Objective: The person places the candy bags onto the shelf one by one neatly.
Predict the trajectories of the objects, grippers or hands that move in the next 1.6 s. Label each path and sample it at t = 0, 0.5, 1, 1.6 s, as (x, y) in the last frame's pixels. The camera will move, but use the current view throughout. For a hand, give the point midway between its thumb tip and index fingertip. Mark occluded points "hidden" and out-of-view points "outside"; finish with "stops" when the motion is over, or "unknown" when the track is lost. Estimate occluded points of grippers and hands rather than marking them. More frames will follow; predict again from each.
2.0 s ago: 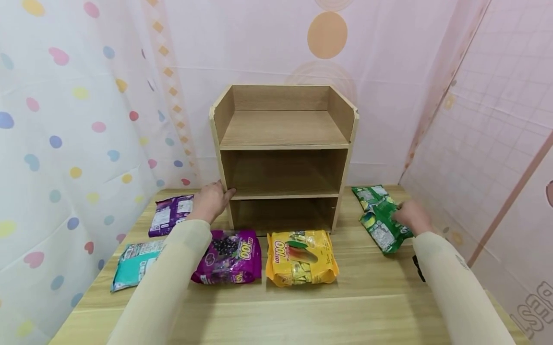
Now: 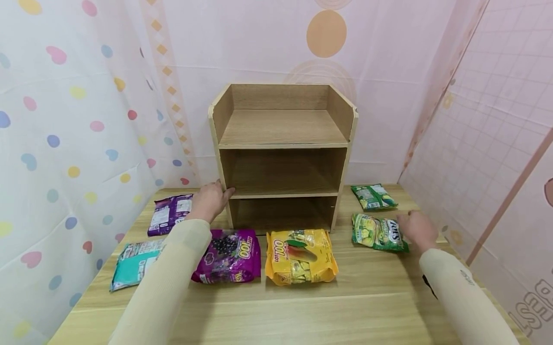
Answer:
right hand: (387, 216) (379, 232) (374, 231) (370, 226)

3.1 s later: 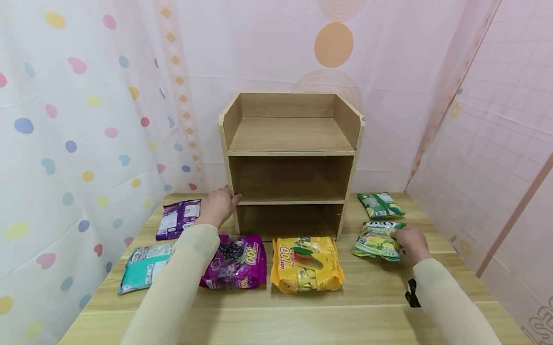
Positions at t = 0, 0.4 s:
green and yellow Fox's candy bag: (379, 241) (379, 230)
right hand: (379, 236) (378, 221)

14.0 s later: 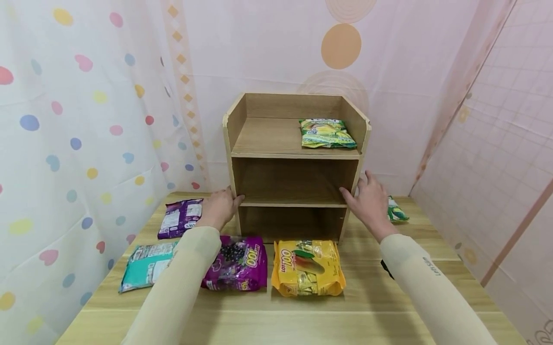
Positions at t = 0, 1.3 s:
right hand: (336, 186) (334, 197)

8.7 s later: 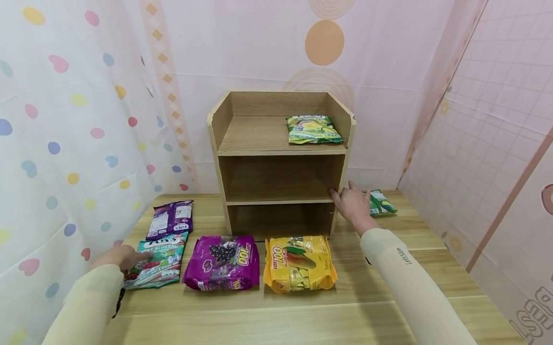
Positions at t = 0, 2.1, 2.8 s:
teal Fox's candy bag: (157, 262) (158, 255) (159, 227)
left hand: (132, 256) (138, 243) (138, 223)

